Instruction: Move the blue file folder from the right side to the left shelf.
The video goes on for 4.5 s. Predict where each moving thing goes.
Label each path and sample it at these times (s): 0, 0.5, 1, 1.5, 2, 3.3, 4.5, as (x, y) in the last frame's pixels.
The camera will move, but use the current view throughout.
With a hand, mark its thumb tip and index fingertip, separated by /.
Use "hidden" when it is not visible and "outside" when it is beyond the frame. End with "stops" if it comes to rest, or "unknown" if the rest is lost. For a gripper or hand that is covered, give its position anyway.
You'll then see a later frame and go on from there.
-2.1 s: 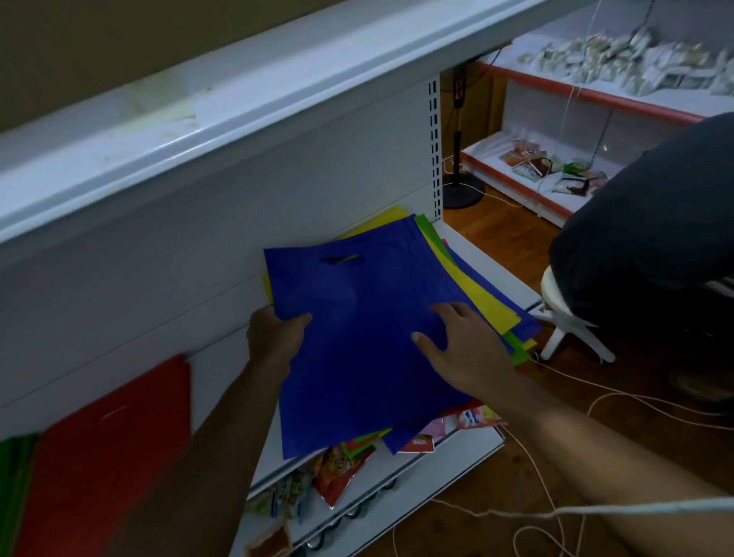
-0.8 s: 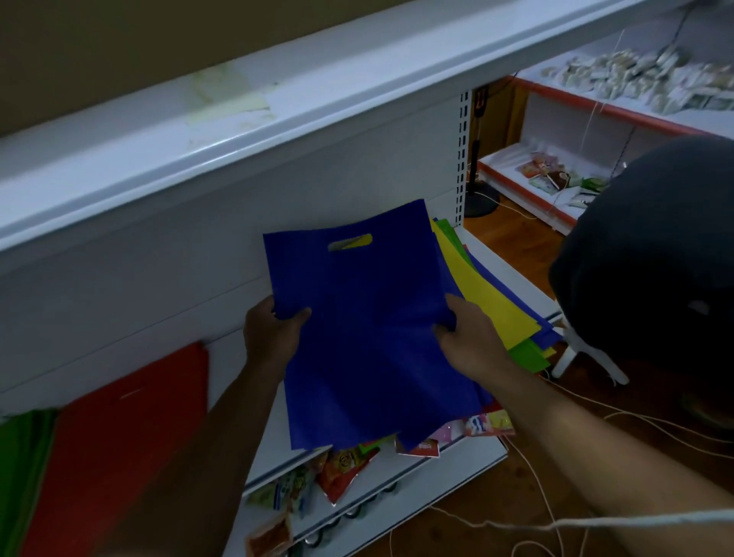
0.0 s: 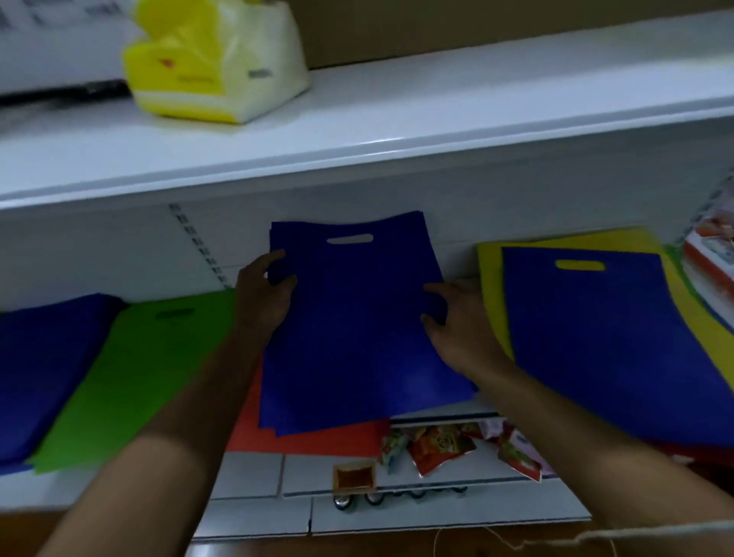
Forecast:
blue bag-style folder: (358, 326) (155, 360) outside outside (5, 388) hidden hidden
blue bag-style folder: (611, 340) (611, 340) (611, 340) (611, 340) (611, 340) (611, 340) (551, 310)
left hand: (292, 275)/(285, 249) (79, 318)/(74, 292) outside outside outside (460, 296)/(455, 277) (484, 271)/(487, 263)
right hand: (422, 308)/(423, 278) (224, 331)/(226, 295) (66, 394)/(72, 355) (4, 389)/(30, 352) (44, 379)/(75, 338) (549, 386)/(593, 358) (605, 337)/(644, 308)

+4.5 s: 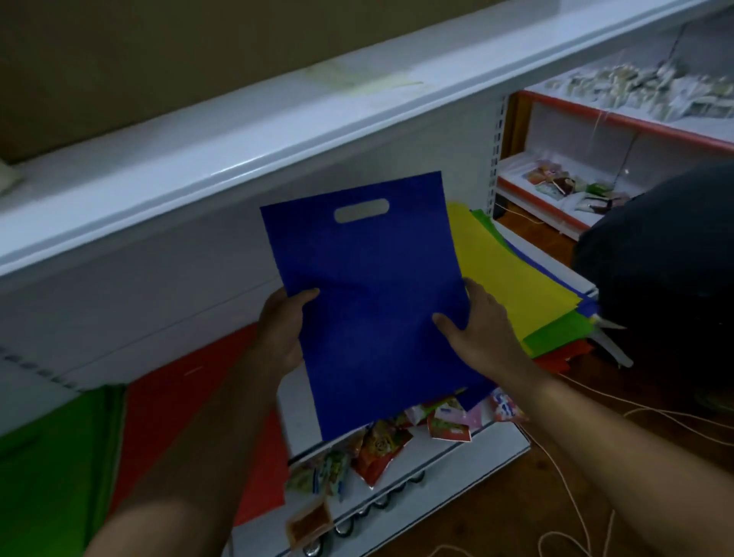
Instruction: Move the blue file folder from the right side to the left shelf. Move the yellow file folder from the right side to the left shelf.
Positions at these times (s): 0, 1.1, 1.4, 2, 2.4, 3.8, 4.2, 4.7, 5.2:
blue bag-style folder: (378, 304) outside outside outside stops
yellow bag-style folder: (499, 287) (499, 287) (499, 287) (499, 287) (499, 287) (499, 287) (499, 287) (490, 290) (486, 314)
left hand: (321, 287)/(325, 278) outside outside outside outside (382, 289)/(355, 268) (378, 305)/(337, 294) (374, 304)/(338, 305) (375, 305)/(364, 294)
right hand: (432, 310)/(456, 273) outside outside outside outside (469, 332)/(482, 293) (487, 305)/(505, 271) (486, 306)/(496, 278) (490, 309)/(497, 279)

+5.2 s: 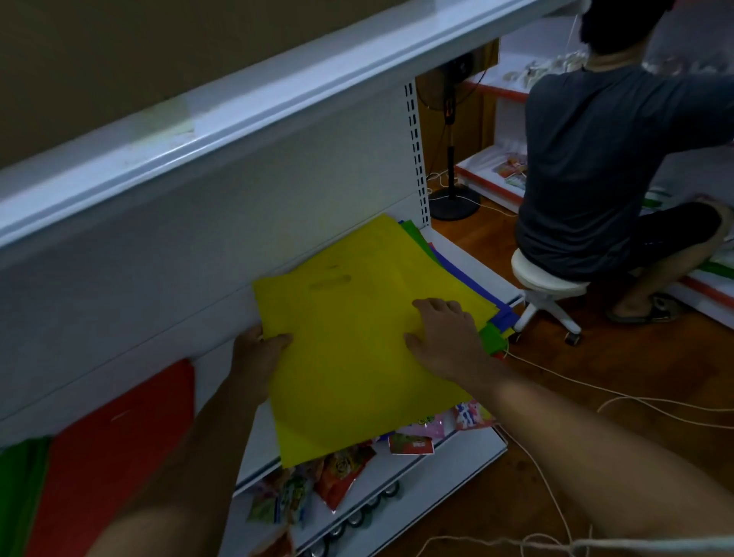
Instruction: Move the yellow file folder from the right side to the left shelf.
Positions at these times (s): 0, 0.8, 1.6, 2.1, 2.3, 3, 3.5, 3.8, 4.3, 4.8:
yellow bag-style folder: (353, 350) (259, 370) outside outside outside outside outside stops
left hand: (291, 334)/(284, 322) (177, 352)/(169, 321) outside outside outside outside outside outside outside (59, 369)/(77, 328)
right hand: (404, 329)/(415, 295) (326, 341)/(344, 294) outside outside outside outside outside outside outside (213, 458)/(247, 387)

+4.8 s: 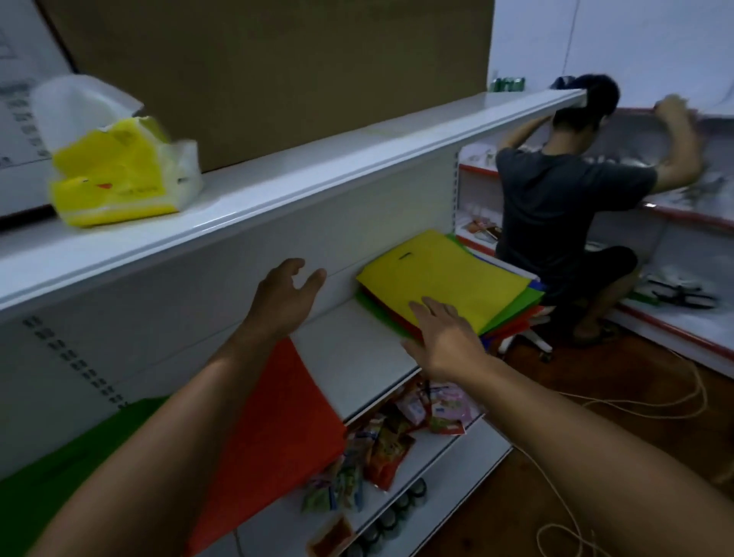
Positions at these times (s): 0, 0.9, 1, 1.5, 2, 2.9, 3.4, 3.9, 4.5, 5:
yellow bag-style folder: (442, 281) (442, 281) (442, 281) (439, 293) (438, 289) (353, 312) (237, 403) outside outside outside
left hand: (322, 266)/(304, 255) (403, 269)/(376, 276) (405, 277)/(375, 284) (398, 285)/(367, 287) (394, 271)/(392, 263) (289, 268)/(293, 261) (132, 377)/(98, 353) outside outside outside
right hand: (401, 336)/(413, 297) (475, 279)/(479, 257) (472, 281)/(477, 260) (474, 276)/(473, 262) (475, 278)/(473, 256) (396, 288)/(395, 262) (293, 342)/(281, 319) (25, 518)/(19, 468) outside outside

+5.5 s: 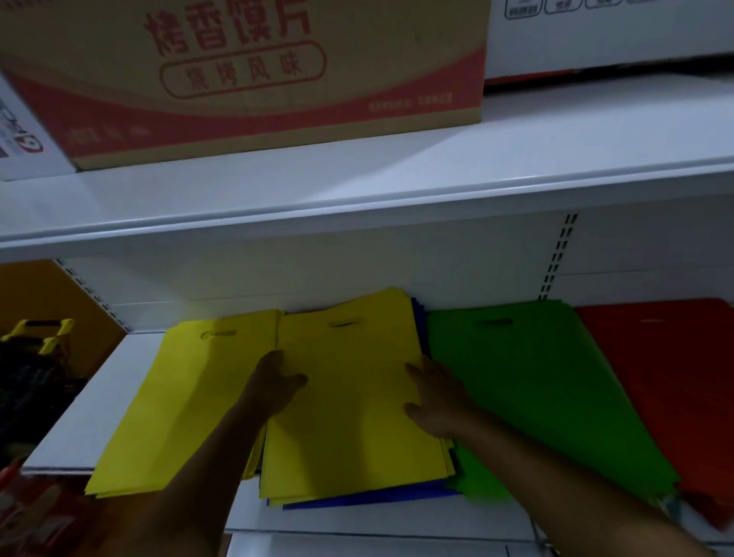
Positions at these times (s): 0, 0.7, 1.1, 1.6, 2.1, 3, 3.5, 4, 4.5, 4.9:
yellow bag-style folder: (353, 400) (356, 405) (377, 389) stops
left hand: (304, 375)/(276, 351) (298, 387)/(286, 357) (312, 354)/(298, 335) (437, 299)/(422, 280) outside outside outside outside outside outside
right hand: (400, 400)/(407, 356) (401, 402)/(408, 358) (413, 388)/(421, 347) (527, 380)/(534, 336) outside outside outside outside outside outside

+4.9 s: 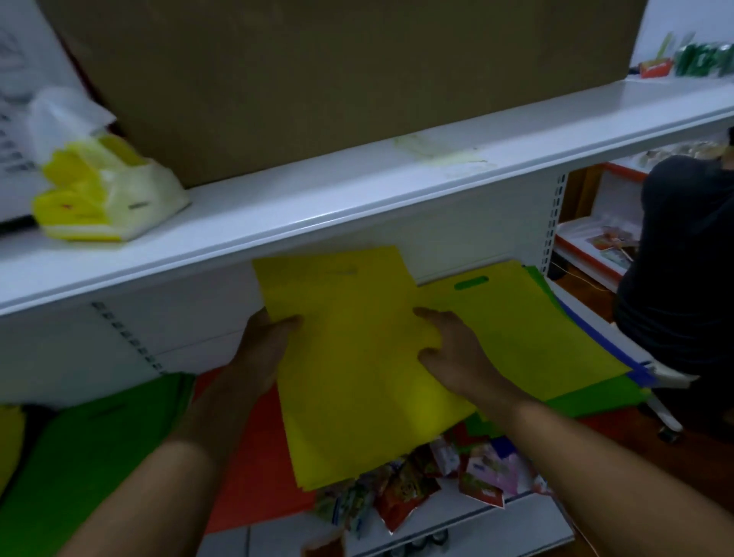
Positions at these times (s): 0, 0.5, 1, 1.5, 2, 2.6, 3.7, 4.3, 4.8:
yellow bag-style folder: (356, 362) (118, 465) outside outside outside outside outside outside hidden
left hand: (301, 313)/(299, 299) (52, 408)/(32, 361) outside outside outside outside outside outside outside
right hand: (423, 347)/(415, 304) (211, 420)/(218, 379) outside outside outside outside outside/(1, 480) outside outside

